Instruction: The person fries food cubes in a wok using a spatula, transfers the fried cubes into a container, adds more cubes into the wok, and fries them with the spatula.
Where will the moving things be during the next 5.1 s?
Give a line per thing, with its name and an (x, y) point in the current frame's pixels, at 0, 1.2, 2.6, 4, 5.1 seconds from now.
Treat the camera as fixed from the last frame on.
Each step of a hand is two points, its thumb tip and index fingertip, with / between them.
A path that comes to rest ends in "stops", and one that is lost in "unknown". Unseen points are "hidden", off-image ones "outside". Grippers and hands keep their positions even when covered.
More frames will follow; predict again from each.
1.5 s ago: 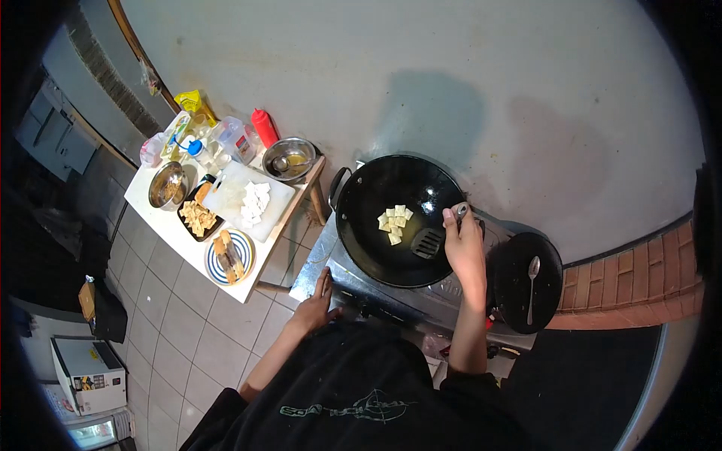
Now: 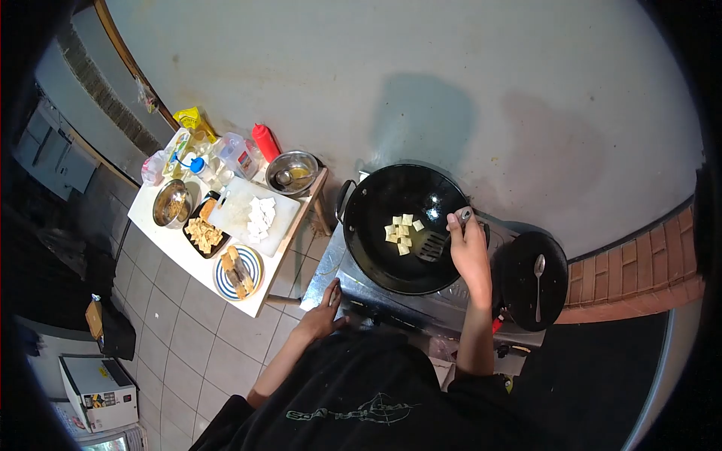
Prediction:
black slotted spatula with grey handle: (441, 237) (430, 247) (435, 241) (451, 237) (444, 229)
right hand: (456, 212)/(459, 220) (434, 235)/(442, 244) (442, 225)/(445, 232) (451, 244)/(457, 246) (451, 231)/(452, 235)

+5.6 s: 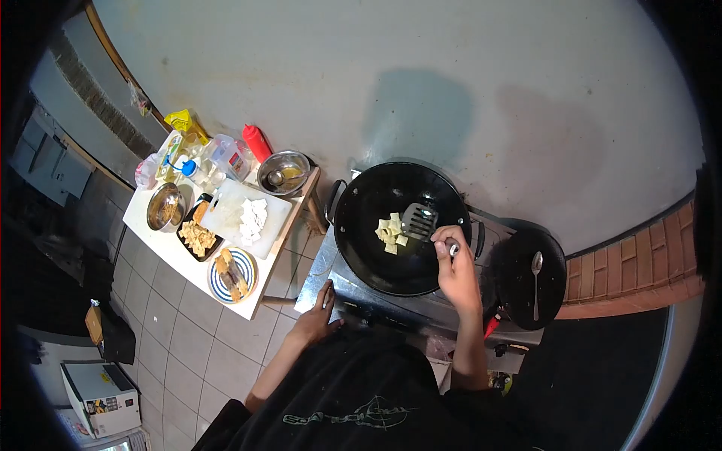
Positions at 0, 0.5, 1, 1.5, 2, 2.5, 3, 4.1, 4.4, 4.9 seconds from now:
black slotted spatula with grey handle: (429, 230) (438, 246) (424, 251) (419, 241) (413, 238) (404, 243) (401, 239) (448, 247) (432, 243) (412, 237)
batch of pale yellow food cubes: (391, 232) (389, 234) (393, 231) (387, 225) (382, 217) (368, 223) (362, 220) (414, 244) (396, 236) (373, 221)
right hand: (438, 238)/(439, 240) (450, 233)/(455, 237) (441, 230)/(441, 239) (430, 232)/(430, 245) (426, 239)/(423, 241) (426, 242)/(416, 242) (421, 236)/(412, 237) (466, 232)/(462, 238) (450, 229)/(446, 236) (428, 232)/(421, 237)

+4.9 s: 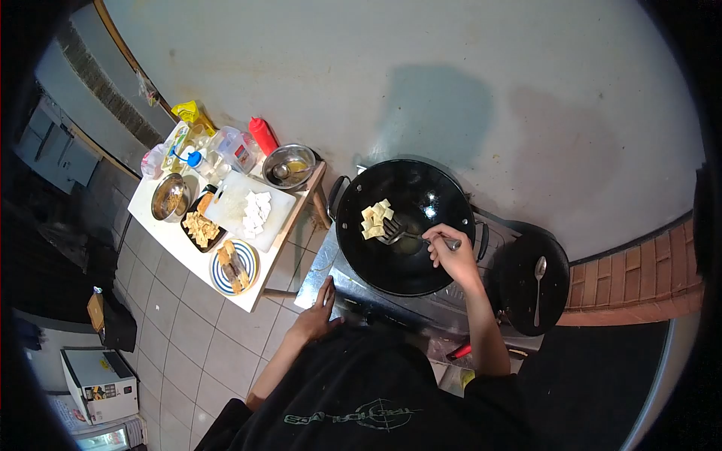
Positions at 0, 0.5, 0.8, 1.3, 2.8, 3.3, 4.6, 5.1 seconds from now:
black slotted spatula with grey handle: (414, 237) (407, 242) (407, 255) (405, 261) (444, 239) (417, 258) (398, 256) (395, 254)
batch of pale yellow food cubes: (376, 219) (364, 222) (367, 230) (371, 236) (412, 224) (379, 240) (362, 231) (357, 227)
right hand: (431, 232)/(424, 236) (427, 241)/(417, 243) (423, 261)/(416, 261) (420, 267)/(415, 267) (455, 240)/(453, 238) (430, 264)/(427, 262) (412, 258)/(405, 259) (412, 254)/(405, 256)

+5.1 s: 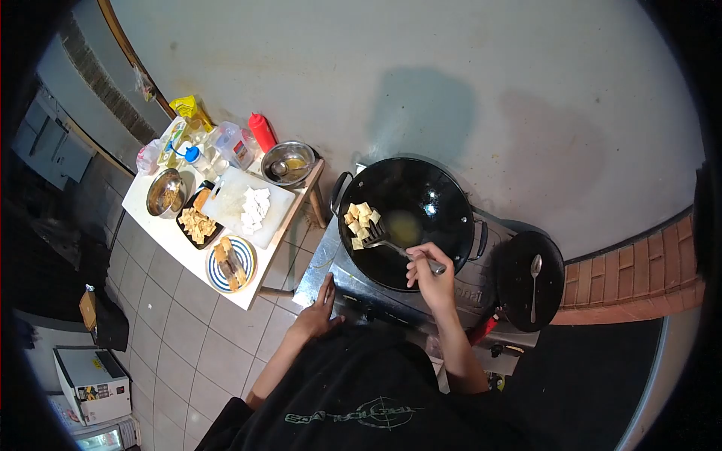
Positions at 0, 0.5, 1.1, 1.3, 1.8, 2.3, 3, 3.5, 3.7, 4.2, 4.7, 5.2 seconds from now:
black slotted spatula with grey handle: (398, 249) (414, 244) (447, 232) (450, 230) (453, 237) (437, 235) (411, 235) (434, 234) (457, 235) (446, 235) (418, 233) (408, 230)
batch of pale yellow food cubes: (361, 222) (372, 220) (408, 216) (412, 217) (409, 231) (396, 231) (368, 218) (388, 222) (411, 232) (405, 236) (379, 216) (365, 211)
right hand: (415, 249)/(408, 251) (437, 241)/(426, 243) (463, 231)/(457, 233) (460, 231)/(456, 232) (472, 235)/(470, 235) (455, 222)/(453, 232) (436, 227)/(429, 233) (459, 222)/(451, 230) (479, 221)/(473, 229) (461, 220)/(457, 228) (435, 229)/(427, 234) (435, 222)/(425, 228)

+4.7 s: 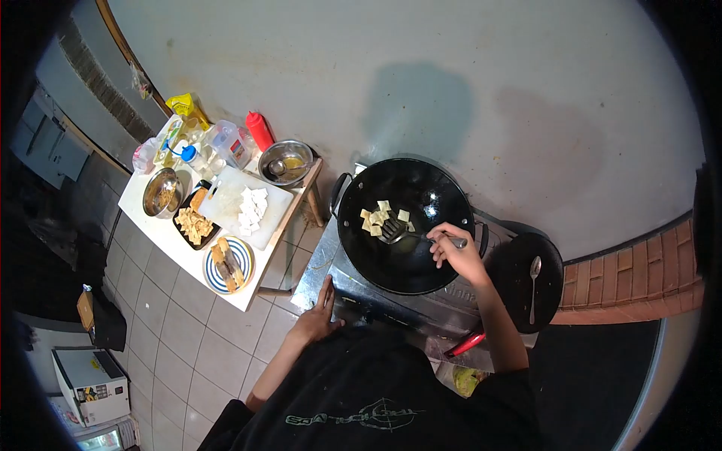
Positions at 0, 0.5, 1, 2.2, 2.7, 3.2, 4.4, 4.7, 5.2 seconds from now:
black slotted spatula with grey handle: (419, 236) (409, 233) (433, 235) (418, 227) (426, 236) (463, 236) (416, 223) (428, 220) (455, 234)
batch of pale yellow food cubes: (379, 219) (366, 213) (385, 223) (374, 217) (374, 230) (418, 237) (368, 214) (379, 210) (417, 237)
right hand: (436, 231)/(428, 236) (436, 225)/(426, 231) (461, 224)/(451, 231) (440, 221)/(433, 228) (451, 225)/(442, 233) (486, 223)/(479, 232) (439, 217)/(430, 223) (451, 215)/(442, 222) (476, 221)/(469, 230)

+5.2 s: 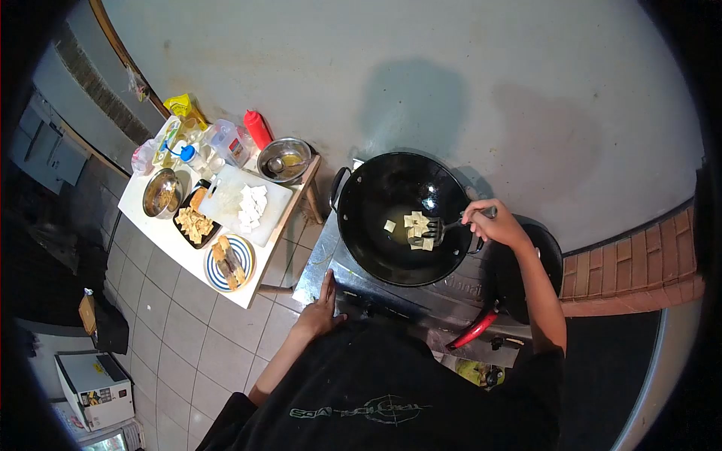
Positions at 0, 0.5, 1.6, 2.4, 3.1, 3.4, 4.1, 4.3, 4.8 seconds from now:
black slotted spatula with grey handle: (453, 225) (438, 217) (443, 220) (426, 222) (459, 210) (428, 215) (446, 214) (460, 222) (430, 225)
batch of pale yellow food cubes: (416, 229) (399, 219) (398, 228) (376, 218) (417, 220) (384, 221) (395, 216) (418, 231) (382, 233)
right hand: (473, 212)/(467, 222) (456, 207)/(451, 215) (459, 198)/(457, 210) (453, 210)/(445, 218) (478, 197)/(473, 206) (448, 201)/(442, 210) (469, 196)/(464, 206) (480, 204)/(477, 214) (452, 211)/(446, 221)

